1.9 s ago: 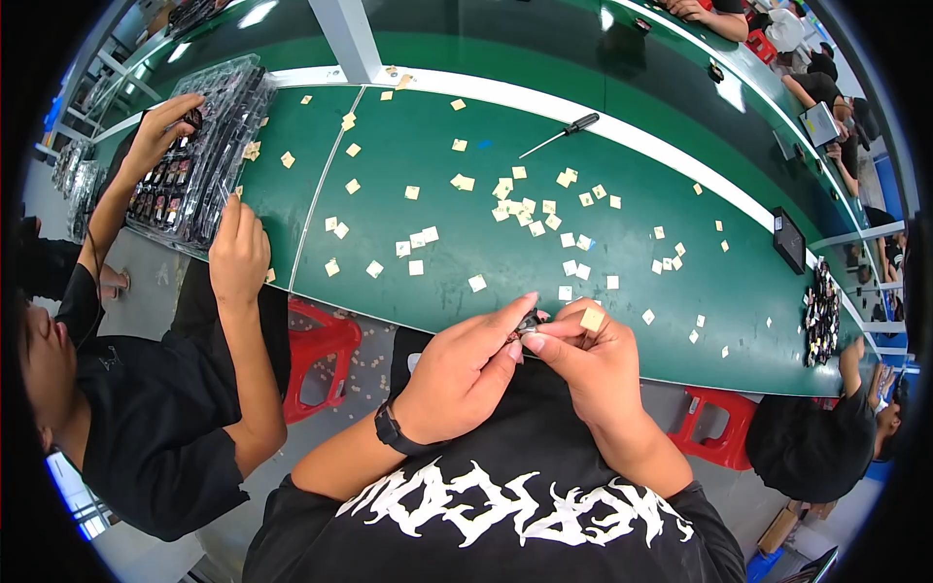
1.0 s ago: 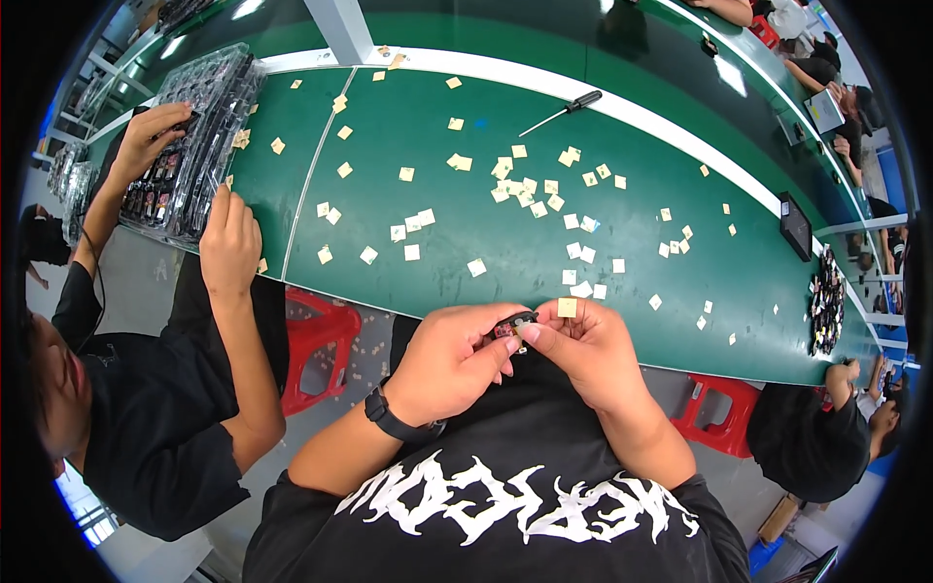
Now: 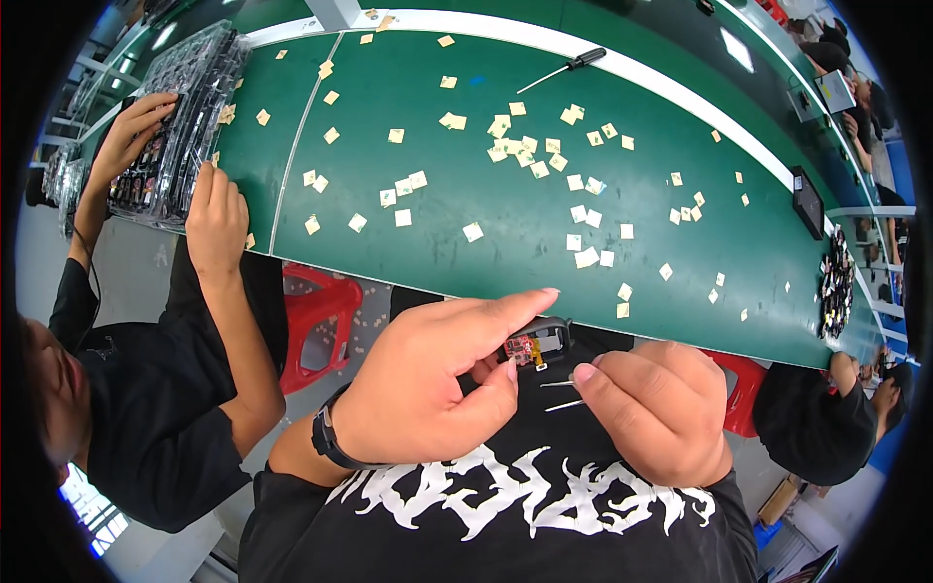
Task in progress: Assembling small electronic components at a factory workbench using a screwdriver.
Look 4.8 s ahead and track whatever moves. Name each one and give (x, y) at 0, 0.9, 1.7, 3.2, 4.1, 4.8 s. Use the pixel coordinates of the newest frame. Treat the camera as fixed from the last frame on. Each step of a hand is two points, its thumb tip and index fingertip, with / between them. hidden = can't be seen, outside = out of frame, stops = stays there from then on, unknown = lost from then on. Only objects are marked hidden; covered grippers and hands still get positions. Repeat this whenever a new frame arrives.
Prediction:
small black smartwatch module: (536, 344) (528, 344) (300, 167) hidden hidden hidden
small black smartwatch module: hidden hidden hidden hidden (507, 237) (470, 242)
metal tweezers: (563, 395) (539, 381) (645, 255) hidden hidden (549, 315)
left hand: (495, 366)/(545, 298) (505, 372)/(542, 300) (295, 175)/(296, 162) (461, 248)/(457, 242) (488, 237)/(520, 188) (478, 249)/(472, 212)
right hand: (601, 392)/(598, 374) (584, 399)/(572, 371) (651, 266)/(657, 264) (812, 279)/(819, 285) (550, 289)/(561, 252) (509, 278)/(527, 264)

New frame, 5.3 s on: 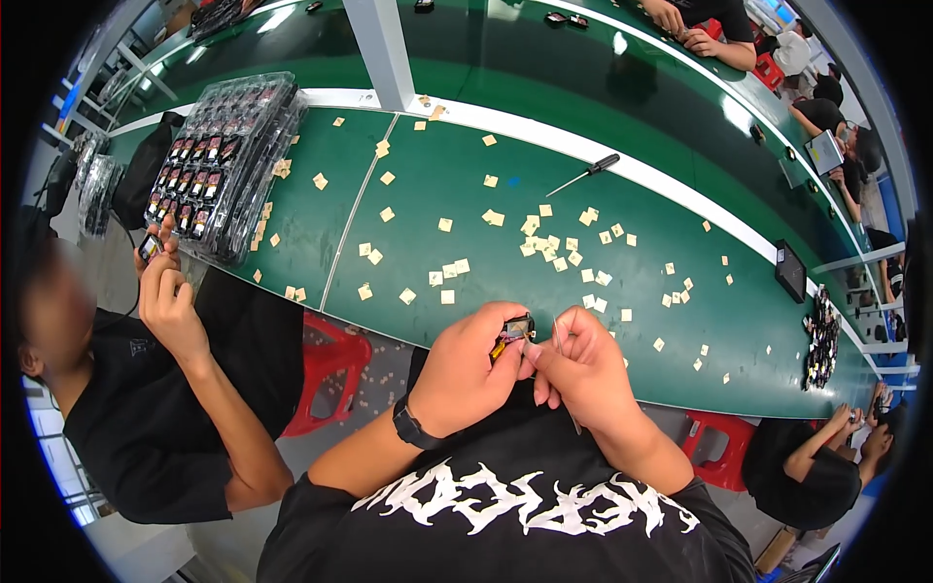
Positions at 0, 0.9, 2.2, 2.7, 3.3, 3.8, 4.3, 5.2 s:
small black smartwatch module: (515, 331) (517, 358) (508, 360) (508, 358) (515, 356) (530, 356) (449, 292) (323, 216)
metal tweezers: (566, 386) (517, 377) (530, 357) (532, 365) (539, 358) (542, 355) (655, 392) hidden
left hand: (515, 345)/(520, 315) (490, 315)/(540, 328) (510, 367)/(518, 335) (507, 362)/(509, 350) (506, 375)/(520, 355) (514, 375)/(532, 352) (452, 303)/(454, 280) (320, 221)/(314, 205)
right hand: (531, 348)/(555, 343) (517, 386)/(509, 361) (532, 366)/(533, 354) (532, 375)/(536, 365) (529, 370)/(533, 369) (526, 368)/(539, 359) (659, 344)/(660, 351) (656, 347)/(650, 351)

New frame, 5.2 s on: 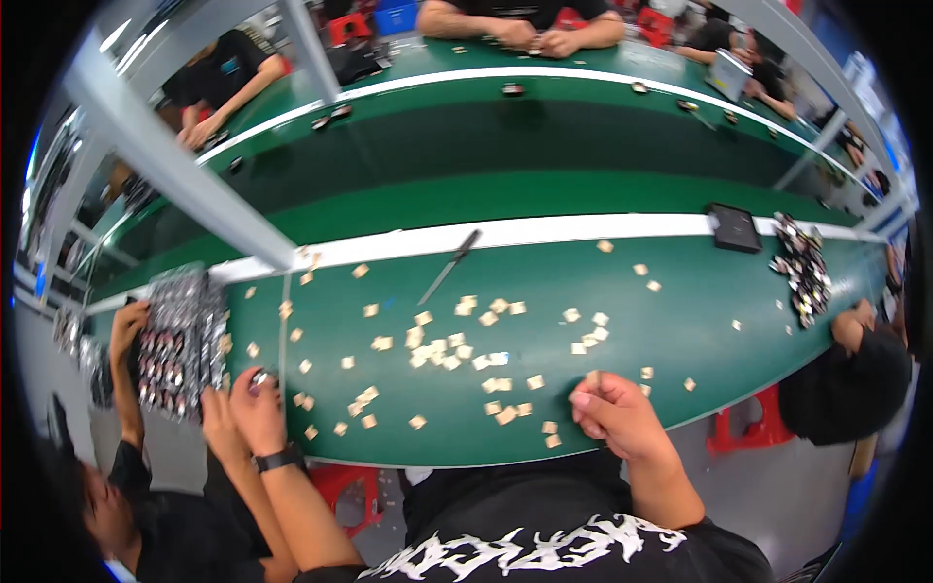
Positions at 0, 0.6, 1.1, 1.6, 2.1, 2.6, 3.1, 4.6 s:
small black smartwatch module: (261, 380) (238, 387) (247, 379) (234, 389) hidden hidden hidden hidden
small black smartwatch module: hidden hidden hidden (627, 364) (445, 413) (441, 412) (447, 416) (459, 421)
metal tweezers: hidden hidden hidden hidden hidden (505, 464) (497, 451) (494, 425)
left hand: (266, 380)/(258, 368) (239, 390)/(227, 374) (251, 381)/(239, 370) (449, 410)/(450, 377) (454, 422)/(452, 390) (450, 422)/(440, 392) (450, 427)/(444, 406) (458, 431)/(453, 409)
right hand: (579, 396)/(576, 400) (778, 286)/(784, 283) (783, 259)/(784, 257) (635, 368)/(635, 361) (487, 418)/(480, 411) (479, 427)/(482, 428) (464, 428)/(478, 422) (471, 431)/(489, 425)

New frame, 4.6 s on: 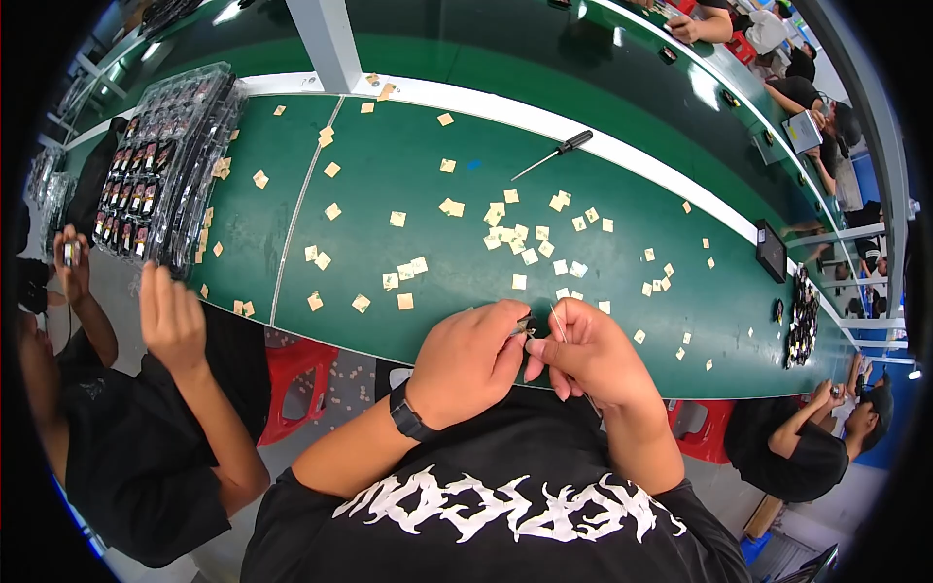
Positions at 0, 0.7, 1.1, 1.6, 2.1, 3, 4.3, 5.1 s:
small black smartwatch module: (523, 326) (517, 327) (512, 326) (507, 305) (505, 324) (505, 304) stops
metal tweezers: (563, 343) (558, 342) (551, 311) (566, 302) (520, 321) (572, 309) (567, 325) (562, 315)
yellow square of adhesive backing paper: hidden hidden hidden (470, 300) (514, 298) hidden (562, 294) (548, 289)
left hand: (518, 339)/(523, 311) (514, 339)/(519, 312) (511, 345)/(517, 306) (503, 326)/(488, 263) (501, 331)/(470, 244) (494, 305)/(504, 282) (498, 313)/(501, 296) (495, 318)/(507, 292)
right hand: (533, 342)/(556, 341) (536, 341)/(552, 343) (526, 319)/(531, 312) (533, 291)/(533, 294) (504, 335)/(508, 312) (525, 314)/(533, 310) (528, 326)/(539, 318) (521, 312)/(525, 301)

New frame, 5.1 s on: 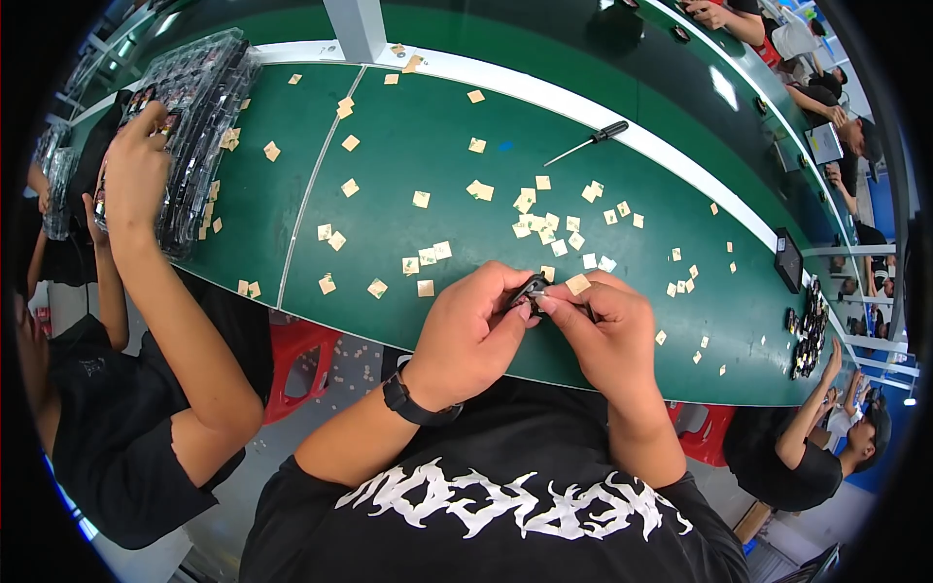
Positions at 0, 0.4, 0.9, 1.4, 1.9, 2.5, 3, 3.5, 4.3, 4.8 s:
small black smartwatch module: (528, 294) (524, 295) (521, 290) (513, 289) (496, 266) (502, 271) (508, 268) (509, 273) (515, 282) (509, 287)
metal tweezers: (589, 312) (585, 277) (578, 276) (570, 272) (576, 289) (568, 289) (563, 312) (543, 277) (538, 280) (562, 293)
yellow square of adhesive backing paper: (577, 284) (577, 245) (577, 243) (578, 247) (579, 251) (551, 267) (539, 267) hidden hidden hidden
left hand: (519, 310)/(533, 283) (519, 314)/(531, 282) (516, 300)/(526, 273) (505, 303)/(513, 272) (486, 276)/(491, 249) (491, 277)/(494, 241) (499, 288)/(500, 248) (502, 289)/(503, 246) (506, 290)/(519, 259) (509, 289)/(515, 262)
right hand: (547, 306)/(552, 294) (538, 296)/(554, 297) (533, 287)/(537, 282) (528, 288)/(528, 274) (538, 279)/(535, 277) (554, 299)/(557, 293) (538, 315)/(574, 310) (557, 294)/(561, 274) (561, 294)/(554, 270) (562, 306)/(560, 283)

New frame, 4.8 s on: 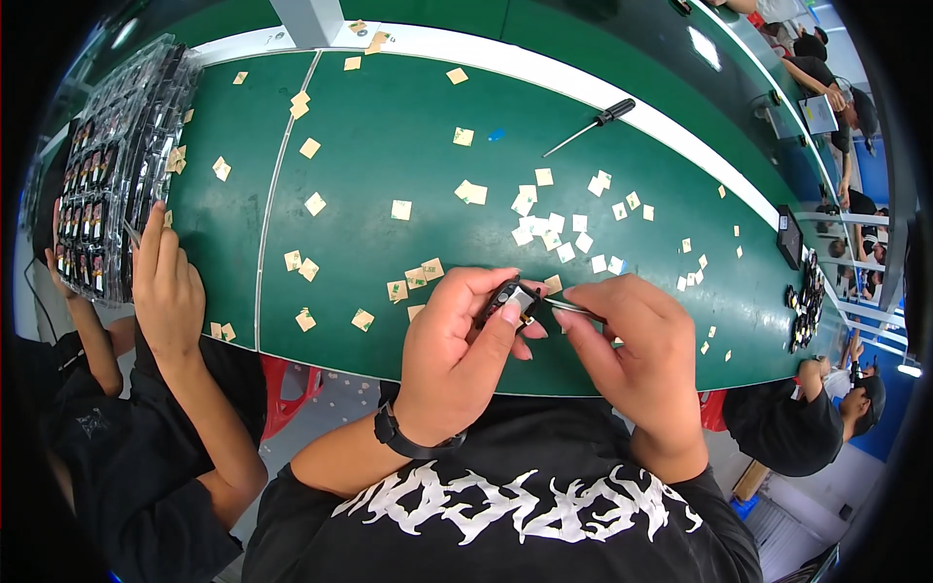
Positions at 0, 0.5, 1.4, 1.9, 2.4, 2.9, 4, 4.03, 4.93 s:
small black smartwatch module: (512, 305) (518, 305) (513, 307) (507, 307) (512, 302) (546, 322) (276, 240) (260, 235) (232, 249)
metal tweezers: (573, 309) (557, 328) (543, 359) (543, 357) (545, 357) (524, 364) hidden hidden hidden
left hand: (513, 308)/(517, 274) (515, 317)/(526, 265) (508, 319)/(518, 264) (505, 317)/(512, 260) (505, 303)/(510, 257) (496, 322)/(515, 259) (286, 232)/(274, 207) (272, 229)/(258, 206) (588, 335)/(581, 289)
right hand: (573, 323)/(571, 300) (563, 326)/(541, 291) (529, 355)/(531, 291) (514, 364)/(517, 293) (524, 365)/(517, 291) (534, 352)/(526, 339) (785, 320)/(794, 325) (785, 318)/(792, 322) (726, 326)/(740, 313)

